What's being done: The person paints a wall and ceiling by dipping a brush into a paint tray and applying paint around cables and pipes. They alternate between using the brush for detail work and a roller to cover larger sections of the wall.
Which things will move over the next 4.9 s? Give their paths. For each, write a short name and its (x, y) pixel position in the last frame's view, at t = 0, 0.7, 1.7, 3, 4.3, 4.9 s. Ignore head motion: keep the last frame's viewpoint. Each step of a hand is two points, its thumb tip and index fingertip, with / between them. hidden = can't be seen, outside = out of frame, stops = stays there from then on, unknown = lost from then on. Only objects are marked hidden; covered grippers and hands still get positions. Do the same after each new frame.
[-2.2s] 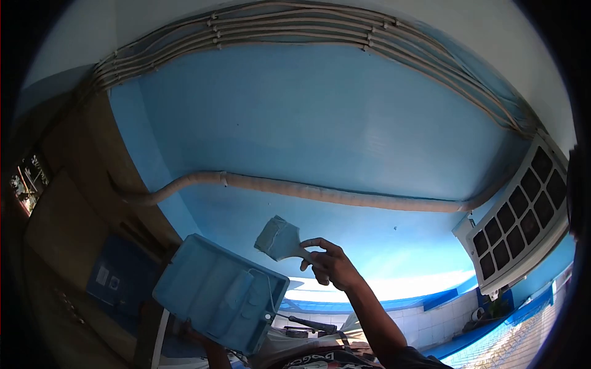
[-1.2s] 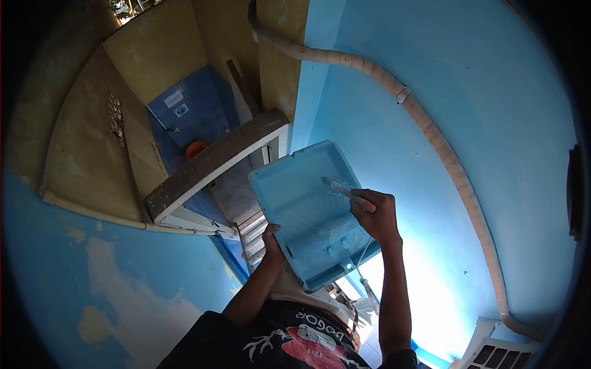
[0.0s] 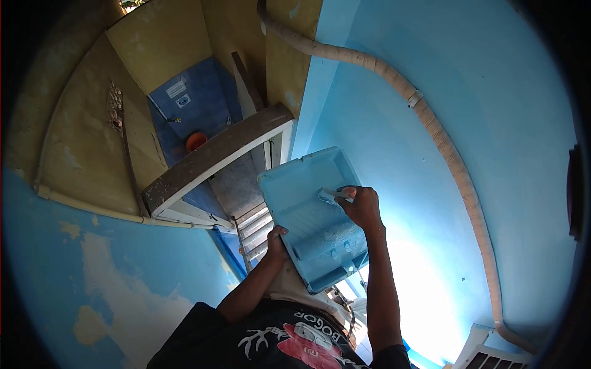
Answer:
blue plastic paint tray: (316, 218) (321, 218) (324, 217) (326, 210) stops
wide paintbrush with orange-tipped handle: (334, 196) (341, 199) (516, 212) (538, 69) hidden hidden
paint roller with dark handle: (332, 240) (340, 243) (345, 238) stops
left hand: (285, 230)/(294, 217) (285, 232)/(296, 211) (281, 228)/(293, 212) (289, 212)/(302, 206) (275, 217)/(287, 212) (274, 219)/(286, 213)
right hand: (340, 199)/(342, 193) (347, 204)/(352, 197) (522, 238)/(519, 227) unknown

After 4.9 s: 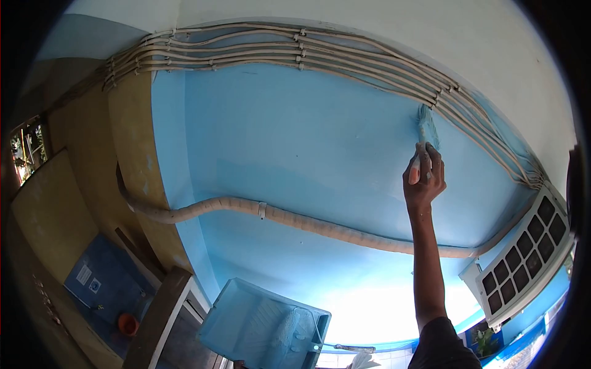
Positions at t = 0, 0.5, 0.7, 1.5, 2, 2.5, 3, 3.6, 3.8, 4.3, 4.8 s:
wide paintbrush with orange-tipped handle: (424, 140) (274, 105) (374, 151) (313, 173) (428, 233) (347, 213) (389, 232) (413, 234) (430, 242) (299, 196) (384, 245)
right hand: (413, 155)/(414, 143) (270, 114)/(272, 107) (386, 153)/(392, 150) (312, 179)/(315, 175) (425, 241)/(427, 239) (347, 224)/(352, 221) (382, 241)/(383, 239) (424, 239)/(423, 236) (435, 244)/(433, 243) (317, 202)/(309, 203) (394, 247)/(388, 246)

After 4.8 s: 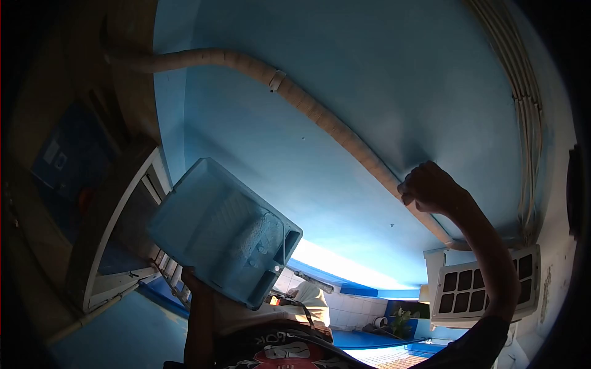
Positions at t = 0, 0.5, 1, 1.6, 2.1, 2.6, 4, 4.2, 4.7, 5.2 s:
blue plastic paint tray: (225, 232) (224, 234) (224, 233) (223, 234) (225, 234) (225, 232) (219, 237) (218, 225) (215, 225) (220, 235)
wide paintbrush with orange-tipped handle: (404, 191) (259, 43) (353, 130) (381, 99) outside (432, 150) (214, 224) (202, 243) (193, 249) (243, 221)
paint roller with dark handle: (253, 240) (254, 241) (252, 240) (252, 240) (253, 243) (256, 243) (243, 254) (261, 235) (261, 234) (243, 253)
right hand: (414, 199)/(409, 194) (266, 53)/(257, 44) (369, 134)/(370, 134) (391, 140)/(399, 138) outside (429, 180)/(431, 180) (223, 226)/(219, 227) (210, 244)/(208, 243) (204, 250)/(199, 249) (265, 219)/(258, 213)

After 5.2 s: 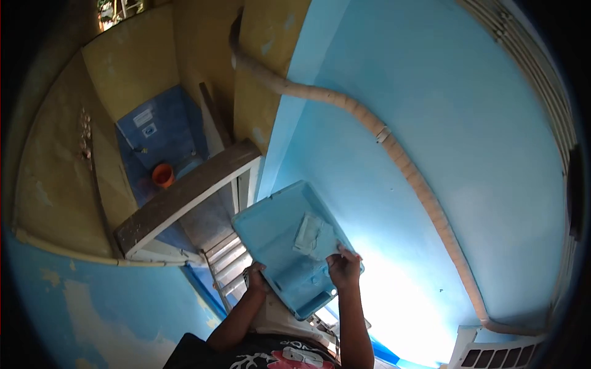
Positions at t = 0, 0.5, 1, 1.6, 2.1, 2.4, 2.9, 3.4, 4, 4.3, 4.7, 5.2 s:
wide paintbrush with orange-tipped handle: (322, 243) (463, 132) (405, 10) (538, 148) (502, 73) (550, 171) (506, 103) (552, 214) (554, 237) (557, 202) (532, 167) (523, 174)
paint roller with dark handle: (307, 271) (317, 269) (314, 266) (317, 265) (317, 263) (314, 264) (314, 264) (315, 264) (316, 264) (313, 262) (312, 260) (316, 266)
left hand: (262, 266)/(272, 251) (263, 267)/(272, 248) (258, 268)/(268, 249) (263, 263)/(273, 248) (262, 256)/(272, 244) (259, 258)/(269, 247) (256, 259)/(265, 250) (256, 260)/(266, 253) (259, 260)/(268, 252) (257, 259)/(266, 250) (259, 258)/(267, 248) (257, 266)/(259, 254)
right hand: (342, 246)/(336, 240) (469, 152)/(481, 141) (387, 22)/(389, 12) (527, 162)/(531, 153) (482, 86)/(486, 78) (540, 185)/(541, 177) (504, 106)/(507, 105) (548, 214)/(549, 210) (555, 245)/(557, 245) (547, 198)/(550, 196) (526, 172)/(530, 173) (509, 169)/(511, 166)

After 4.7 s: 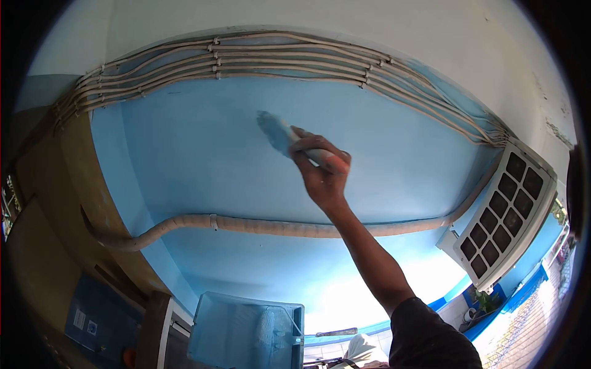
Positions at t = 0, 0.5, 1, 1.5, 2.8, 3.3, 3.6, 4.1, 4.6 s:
wide paintbrush with orange-tipped handle: (294, 143) (306, 148) (273, 168) (399, 204) (341, 228) (428, 228) (311, 274) (246, 333) (244, 338)
paint roller with dark handle: (269, 334) (274, 335) (269, 334) (268, 337) (264, 340) (266, 337) (268, 336) (263, 345) (268, 320)
right hand: (295, 152)/(295, 150) (292, 159)/(290, 157) (277, 173)/(279, 169) (396, 210)/(397, 209) (344, 235)/(346, 235) (430, 232)/(432, 230) (318, 279)/(320, 276) (257, 337)/(251, 338) (258, 348)/(249, 346)

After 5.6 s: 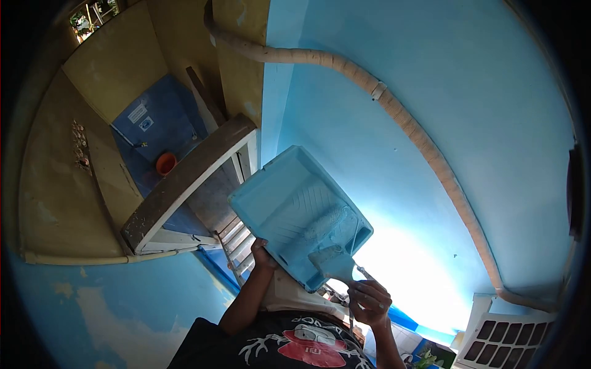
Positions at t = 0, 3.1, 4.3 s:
wide paintbrush with orange-tipped handle: (342, 271) hidden (327, 260)

